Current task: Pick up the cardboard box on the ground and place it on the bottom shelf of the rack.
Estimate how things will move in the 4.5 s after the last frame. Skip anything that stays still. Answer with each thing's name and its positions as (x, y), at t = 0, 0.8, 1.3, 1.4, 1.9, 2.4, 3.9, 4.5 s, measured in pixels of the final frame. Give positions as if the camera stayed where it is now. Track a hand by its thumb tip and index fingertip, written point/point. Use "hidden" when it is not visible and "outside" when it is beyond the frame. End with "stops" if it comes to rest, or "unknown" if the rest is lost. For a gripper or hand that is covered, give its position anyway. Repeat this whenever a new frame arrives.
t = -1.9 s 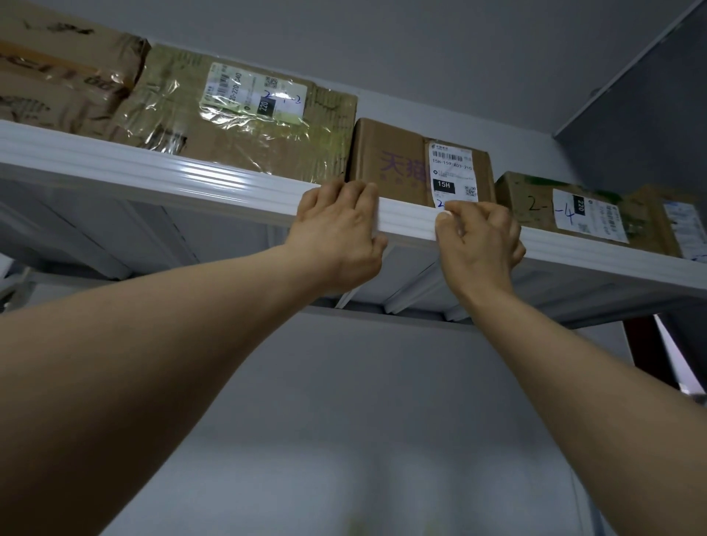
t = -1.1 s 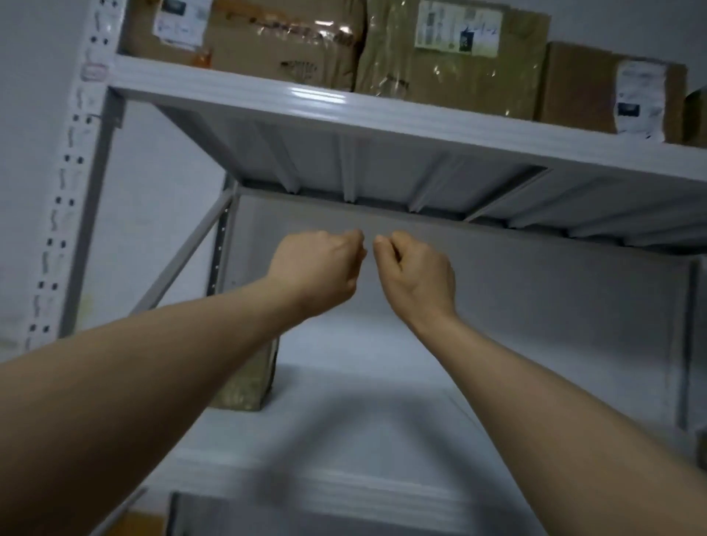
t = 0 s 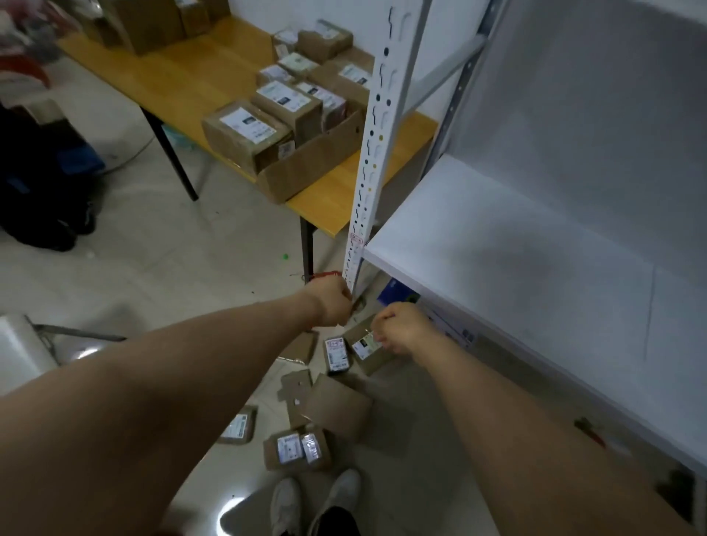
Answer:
small cardboard box with yellow tape: (336, 354) (336, 354) (331, 351) (331, 351) (328, 330) (306, 254) hidden hidden
left hand: (351, 307)/(350, 301) (314, 348)/(315, 345) (308, 362)/(311, 360) (308, 362)/(310, 360) (319, 331)/(310, 341) (286, 282)/(301, 224) outside unknown
right hand: (375, 325)/(370, 330) (335, 347)/(346, 343) (322, 358)/(343, 338) (321, 360)/(342, 336) (329, 335)/(330, 334) (352, 222)/(352, 248) outside unknown

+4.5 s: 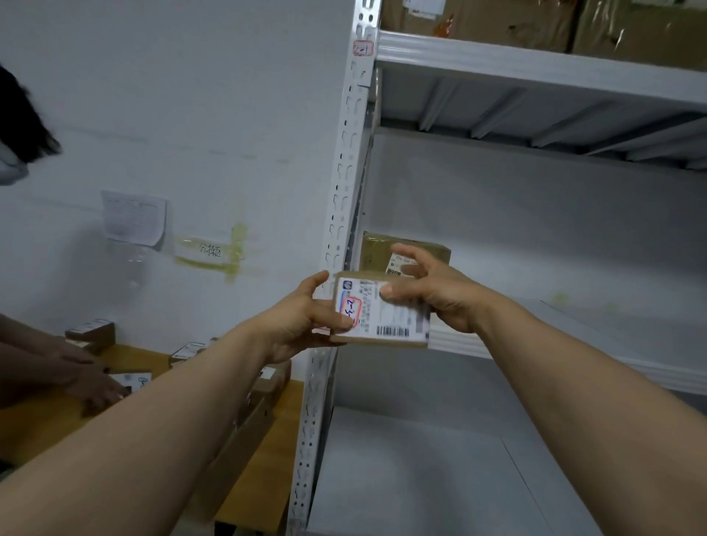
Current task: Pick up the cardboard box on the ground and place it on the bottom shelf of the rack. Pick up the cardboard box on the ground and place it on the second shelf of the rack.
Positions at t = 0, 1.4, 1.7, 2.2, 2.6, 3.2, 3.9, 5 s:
small cardboard box with yellow tape: (381, 308) (581, 458) (661, 481) outside outside outside outside outside
left hand: (352, 331)/(336, 276) (572, 470)/(549, 429) (652, 492)/(634, 455) outside outside outside outside outside
right hand: (383, 299)/(387, 251) (577, 432)/(586, 425) (651, 463)/(675, 473) outside outside outside outside outside

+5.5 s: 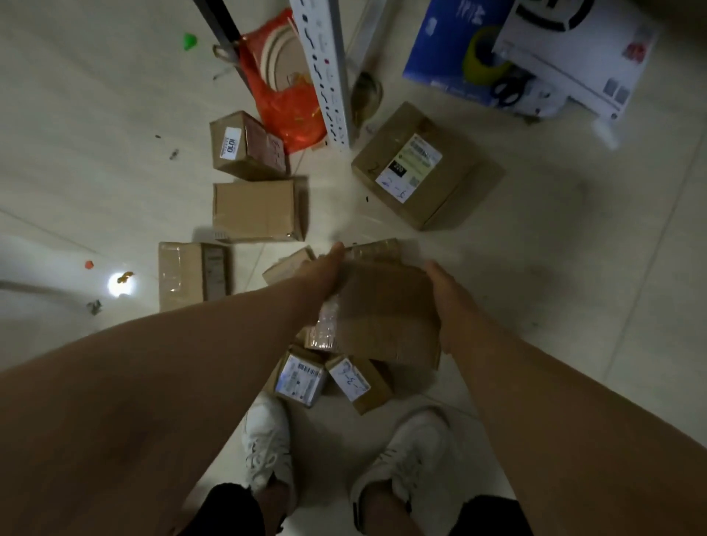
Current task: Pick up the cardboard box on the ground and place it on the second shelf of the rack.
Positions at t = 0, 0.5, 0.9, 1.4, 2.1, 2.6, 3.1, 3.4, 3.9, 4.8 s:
cardboard box marked 2-2-2: (376, 313) (411, 283) hidden hidden hidden hidden hidden hidden hidden hidden
left hand: (339, 243)/(328, 267) (206, 119)/(246, 239) unknown
right hand: (429, 257)/(424, 279) (616, 271)/(594, 262) unknown

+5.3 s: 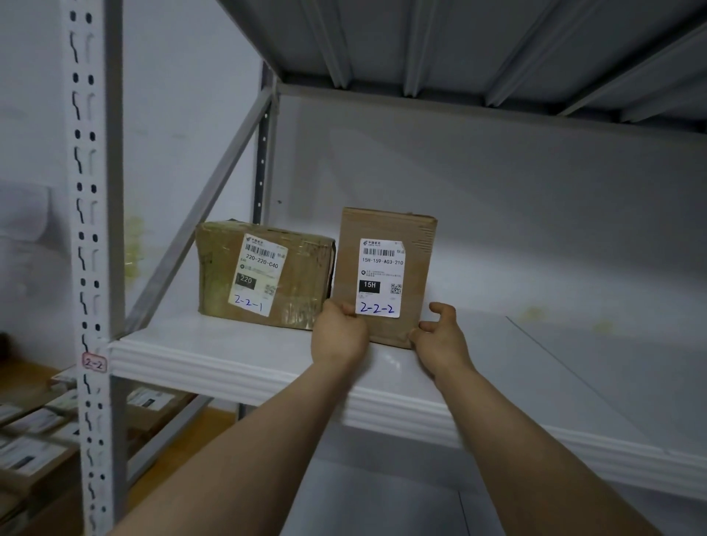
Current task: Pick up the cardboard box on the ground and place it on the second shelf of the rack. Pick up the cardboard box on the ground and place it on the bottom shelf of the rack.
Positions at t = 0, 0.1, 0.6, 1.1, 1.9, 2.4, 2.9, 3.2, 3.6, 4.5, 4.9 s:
left hand: (351, 323)/(353, 314) (353, 321)/(360, 312) (311, 331)/(306, 340) outside outside outside outside outside outside outside outside
right hand: (413, 332)/(429, 305) (419, 332)/(430, 311) (352, 323)/(353, 358) outside outside outside outside outside outside outside outside

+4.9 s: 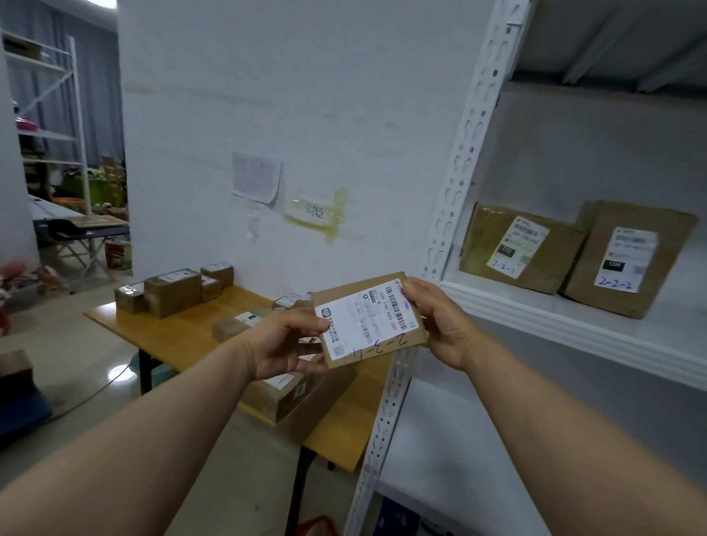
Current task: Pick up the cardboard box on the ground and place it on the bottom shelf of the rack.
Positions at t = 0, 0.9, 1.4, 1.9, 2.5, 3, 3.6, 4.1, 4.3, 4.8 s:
small cardboard box marked 2-3-4: (368, 319) (454, 328) (511, 332) (537, 429) (640, 524) outside outside outside stops
left hand: (330, 329)/(341, 321) (421, 341)/(420, 299) (479, 346)/(480, 335) (506, 441)/(490, 394) (630, 460)/(622, 497) (670, 483)/(673, 519) (670, 501)/(667, 528) (649, 495)/(647, 526) (616, 516)/(622, 529) (413, 520)/(413, 529)
right hand: (397, 287)/(395, 287) (468, 311)/(458, 284) (548, 347)/(556, 327) (575, 432)/(565, 431) (678, 504)/(674, 523) outside outside outside outside (454, 521)/(454, 519)

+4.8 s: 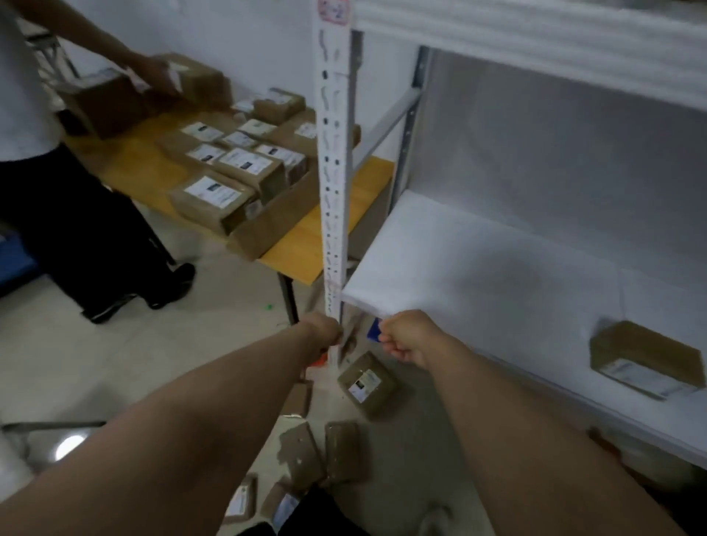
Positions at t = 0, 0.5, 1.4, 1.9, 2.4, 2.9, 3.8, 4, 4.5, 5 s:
flat cardboard box with white label: (239, 500) (239, 500) (223, 499) (238, 434) (152, 339) (71, 228) (301, 227) (379, 256) (582, 334) outside
left hand: (337, 334)/(339, 341) (226, 405)/(228, 410) (198, 473)/(198, 487) (213, 429)/(218, 408) (118, 314)/(128, 314) (9, 152)/(77, 183) (239, 219)/(266, 205) (328, 224)/(334, 238) (537, 321)/(545, 286) outside
right hand: (386, 334)/(383, 334) (271, 396)/(265, 399) (235, 481)/(238, 479) (251, 406)/(243, 430) (172, 311)/(183, 337) (116, 197)/(145, 192) (355, 199)/(370, 197) (445, 231)/(431, 255) (617, 351)/(638, 302) outside

